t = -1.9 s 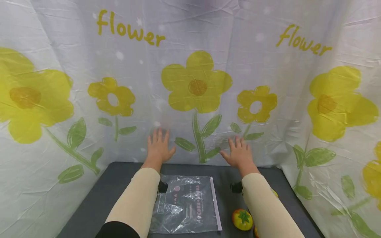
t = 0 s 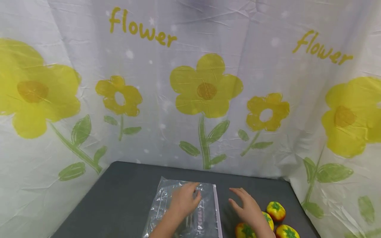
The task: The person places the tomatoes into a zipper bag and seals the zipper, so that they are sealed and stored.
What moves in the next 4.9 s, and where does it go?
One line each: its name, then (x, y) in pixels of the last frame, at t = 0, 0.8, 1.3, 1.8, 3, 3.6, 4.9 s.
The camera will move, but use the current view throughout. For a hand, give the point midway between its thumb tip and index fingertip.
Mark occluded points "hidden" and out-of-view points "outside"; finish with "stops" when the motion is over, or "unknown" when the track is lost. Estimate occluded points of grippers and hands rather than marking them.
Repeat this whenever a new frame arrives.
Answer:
clear plastic zipper bag: (183, 212) (183, 212) (183, 212) (181, 210) (181, 206) (183, 204) (182, 201)
left hand: (196, 187) (205, 205) (216, 217) (213, 219) (196, 201) (184, 194) (190, 194)
right hand: (225, 194) (227, 200) (228, 200) (225, 200) (216, 214) (219, 215) (251, 201)

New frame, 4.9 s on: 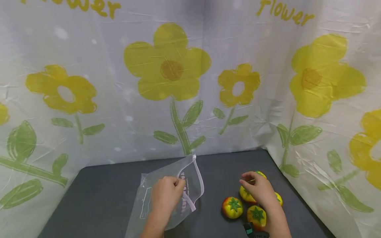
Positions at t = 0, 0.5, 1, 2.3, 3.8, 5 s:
yellow-red tomato: (277, 199) (277, 199) (270, 199) (250, 182) (200, 183) hidden
right hand: (236, 179) (264, 184) (266, 195) (247, 178) (198, 179) (215, 174)

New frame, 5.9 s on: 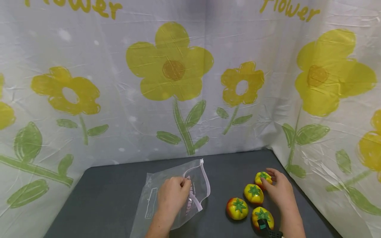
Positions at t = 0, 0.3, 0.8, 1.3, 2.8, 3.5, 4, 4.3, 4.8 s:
yellow-red tomato: (263, 180) (263, 180) (263, 180) (266, 179) (206, 183) (191, 200) (191, 197) (188, 200) (188, 199)
right hand: (259, 174) (264, 177) (262, 179) (265, 177) (206, 182) (203, 182) (212, 180) (228, 178) (246, 186)

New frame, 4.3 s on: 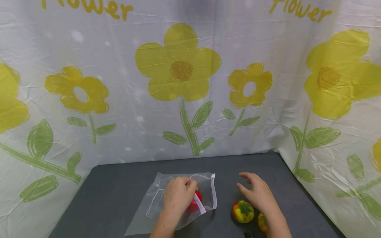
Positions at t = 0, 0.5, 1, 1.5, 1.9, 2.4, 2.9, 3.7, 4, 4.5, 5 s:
yellow-red tomato: (260, 197) (260, 197) (261, 195) (261, 195) (259, 193) (252, 185) (238, 183) (215, 192) (213, 193) (210, 200) (207, 196)
right hand: (233, 180) (252, 189) (256, 193) (254, 192) (255, 189) (247, 182) (234, 180) (212, 189) (210, 190) (211, 190) (210, 186)

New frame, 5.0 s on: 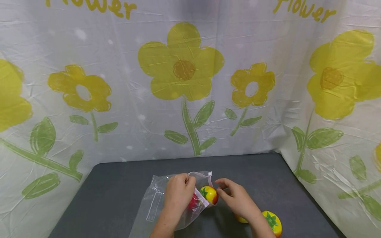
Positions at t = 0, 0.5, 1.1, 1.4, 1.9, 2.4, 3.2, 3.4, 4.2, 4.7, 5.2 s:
yellow-red tomato: (208, 196) (209, 196) (209, 197) (209, 197) (209, 201) (208, 201) (208, 198) (205, 197) (195, 199) (192, 202) (191, 204)
yellow-red tomato: (241, 217) (241, 217) (244, 210) (241, 209) (239, 204) (238, 202) (230, 198) (226, 197) (211, 192) (206, 192) (201, 191)
left hand: (185, 183) (185, 183) (186, 183) (186, 184) (186, 183) (189, 178) (187, 178) (187, 178) (189, 177) (187, 175) (186, 175)
right hand: (211, 185) (233, 189) (239, 206) (237, 207) (234, 202) (234, 200) (227, 198) (224, 196) (209, 191) (207, 190) (205, 189)

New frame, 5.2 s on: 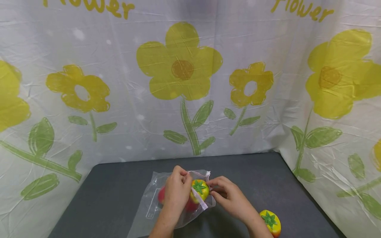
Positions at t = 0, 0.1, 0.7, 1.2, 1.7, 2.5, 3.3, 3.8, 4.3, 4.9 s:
yellow-red tomato: (199, 190) (199, 192) (195, 193) (195, 189) (200, 185) (207, 195) stops
yellow-red tomato: (270, 223) (270, 223) (270, 223) (270, 223) (270, 223) (270, 223) (270, 223) (269, 222) (263, 211) (239, 195)
right hand: (204, 188) (204, 189) (202, 191) (201, 185) (206, 185) (211, 183) (241, 188) (259, 208) (255, 199) (233, 187)

